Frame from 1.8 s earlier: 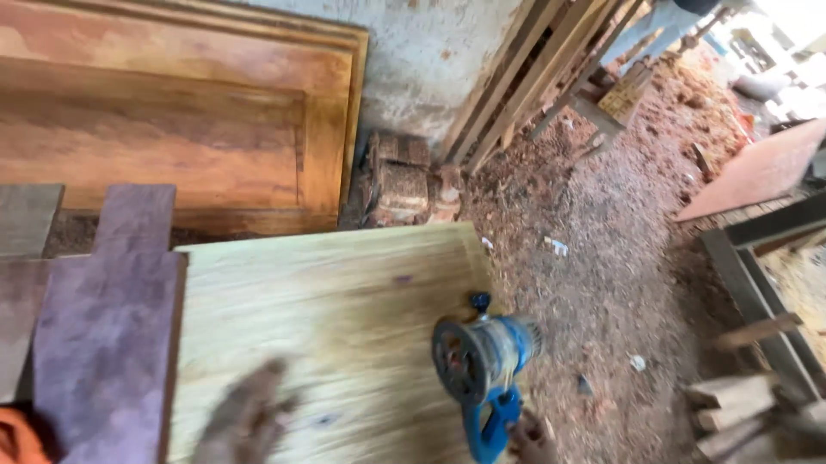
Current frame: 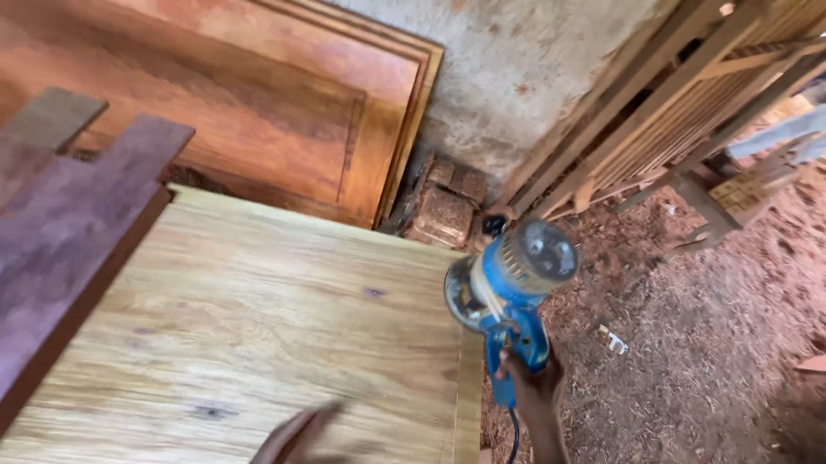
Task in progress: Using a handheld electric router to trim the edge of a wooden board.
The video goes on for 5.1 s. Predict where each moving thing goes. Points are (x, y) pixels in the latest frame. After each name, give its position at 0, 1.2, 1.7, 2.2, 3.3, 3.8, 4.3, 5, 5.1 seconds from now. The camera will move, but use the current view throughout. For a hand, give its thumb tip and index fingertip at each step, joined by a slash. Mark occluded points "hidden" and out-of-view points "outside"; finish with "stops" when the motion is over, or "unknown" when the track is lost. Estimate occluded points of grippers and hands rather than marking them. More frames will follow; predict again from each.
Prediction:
blue corded electric router: (511, 284) (485, 251) stops
left hand: (331, 436)/(325, 387) (436, 265)/(436, 254) (443, 270)/(434, 254) (443, 269)/(437, 256) stops
right hand: (503, 353)/(512, 330) (495, 318)/(499, 295) (505, 311)/(520, 287) (495, 319)/(515, 290) (496, 314)/(517, 293) (494, 315)/(516, 293) (489, 318)/(511, 298) (491, 316)/(513, 300) (492, 312)/(513, 299)

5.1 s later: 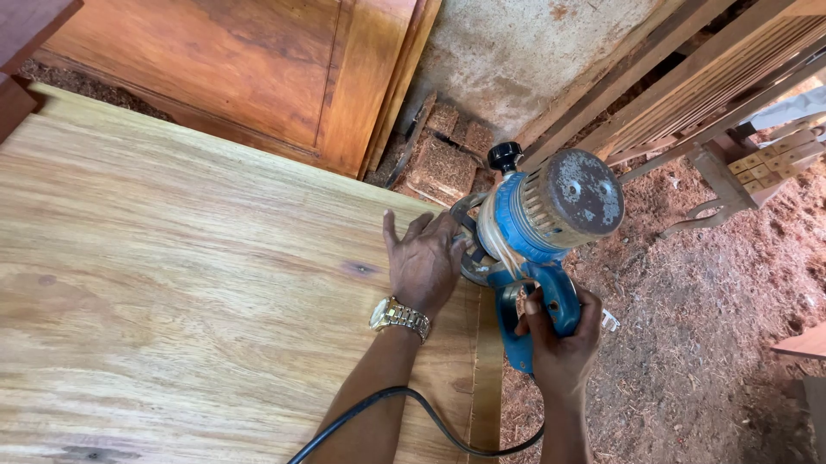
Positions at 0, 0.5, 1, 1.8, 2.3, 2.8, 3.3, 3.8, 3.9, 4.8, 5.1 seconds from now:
right hand: (529, 305)/(558, 290) (543, 295)/(558, 292) (538, 295)/(562, 289) (539, 294)/(563, 285) (541, 292)/(565, 286) (542, 290)/(567, 282) (541, 296)/(566, 288) (541, 300)/(568, 292) (541, 302)/(567, 294) (542, 299)/(569, 292) (544, 295)/(568, 290)

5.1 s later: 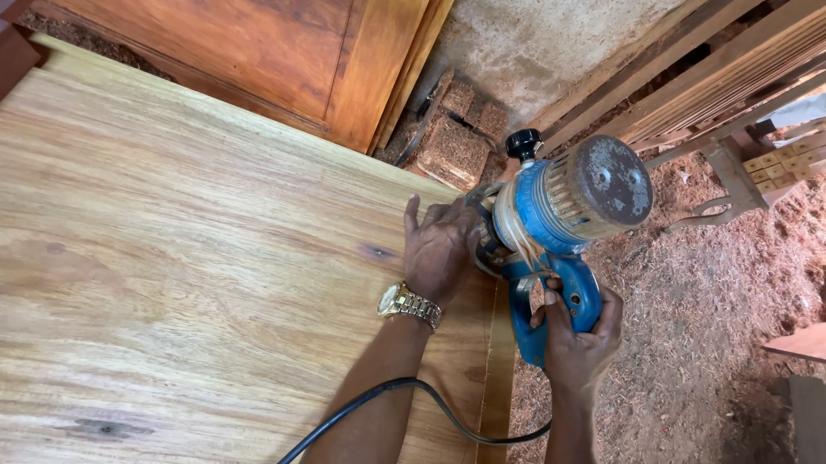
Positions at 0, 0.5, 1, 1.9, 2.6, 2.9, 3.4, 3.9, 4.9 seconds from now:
blue corded electric router: (547, 215) (544, 217) (543, 221) (545, 228) (545, 231) (546, 227) (546, 223) (545, 220) (733, 259)
left hand: (476, 230)/(476, 218) (473, 234)/(477, 211) (475, 235)/(476, 211) (475, 239)/(473, 223) (477, 244)/(474, 227) (476, 239)/(472, 230) (477, 236)/(473, 221) (474, 235)/(474, 212) (427, 226)/(433, 209)
right hand: (552, 292)/(578, 287) (549, 294)/(576, 288) (549, 297)/(574, 291) (545, 306)/(573, 300) (545, 308)/(575, 301) (547, 305)/(577, 297) (549, 302)/(577, 297) (548, 299)/(577, 291) (703, 350)/(715, 330)

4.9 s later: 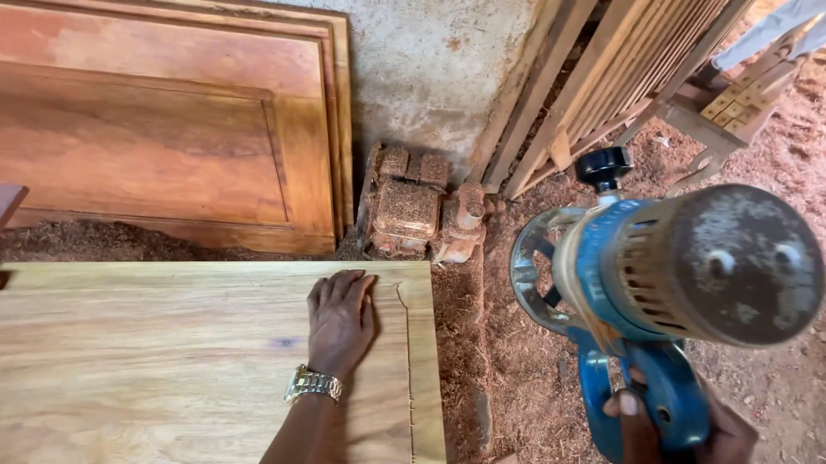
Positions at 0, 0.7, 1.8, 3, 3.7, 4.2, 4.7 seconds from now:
blue corded electric router: (645, 284) (476, 267) (474, 256) (472, 256) (475, 257) (483, 256) (492, 260)
left hand: (363, 296)/(368, 278) (421, 302)/(401, 262) (420, 282)/(419, 268) (417, 282)/(417, 274) (419, 284)/(413, 253) (424, 282)/(421, 265) (430, 285)/(430, 269)
right hand: (628, 389)/(646, 363) (500, 346)/(529, 322) (498, 332)/(521, 311) (499, 331)/(521, 312) (500, 331)/(523, 315) (501, 336)/(521, 315) (505, 352)/(519, 328)

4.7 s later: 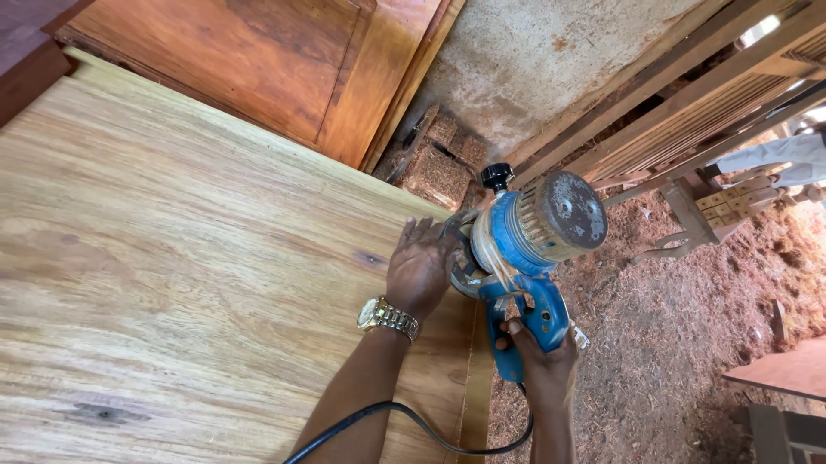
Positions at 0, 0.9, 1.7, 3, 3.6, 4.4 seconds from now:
right hand: (514, 323)/(528, 305) (514, 323)/(522, 314) (515, 322)/(520, 315) (511, 327)/(517, 324) (512, 331)/(520, 328) (521, 334)/(527, 330)

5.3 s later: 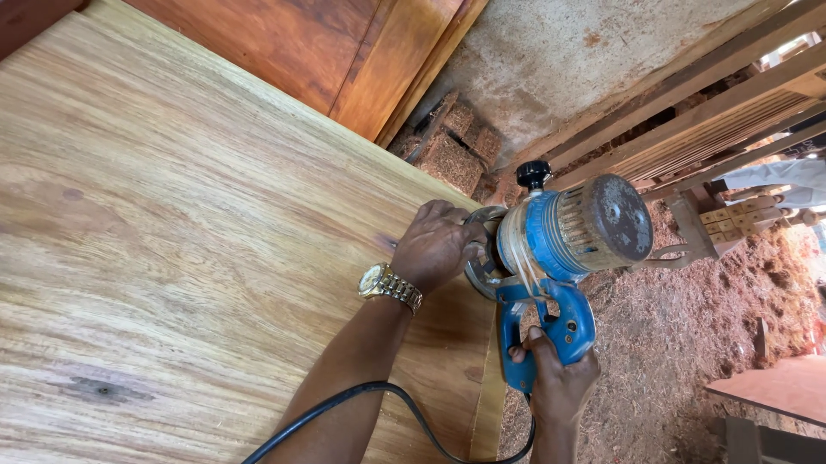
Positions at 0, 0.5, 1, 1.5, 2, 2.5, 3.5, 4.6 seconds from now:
right hand: (534, 330)/(540, 327) (535, 327)/(541, 324) (532, 327)/(538, 325) (532, 329)/(540, 324) (532, 333)/(538, 328) (529, 335)/(535, 331) (532, 335)/(540, 330) (533, 331)/(543, 310)

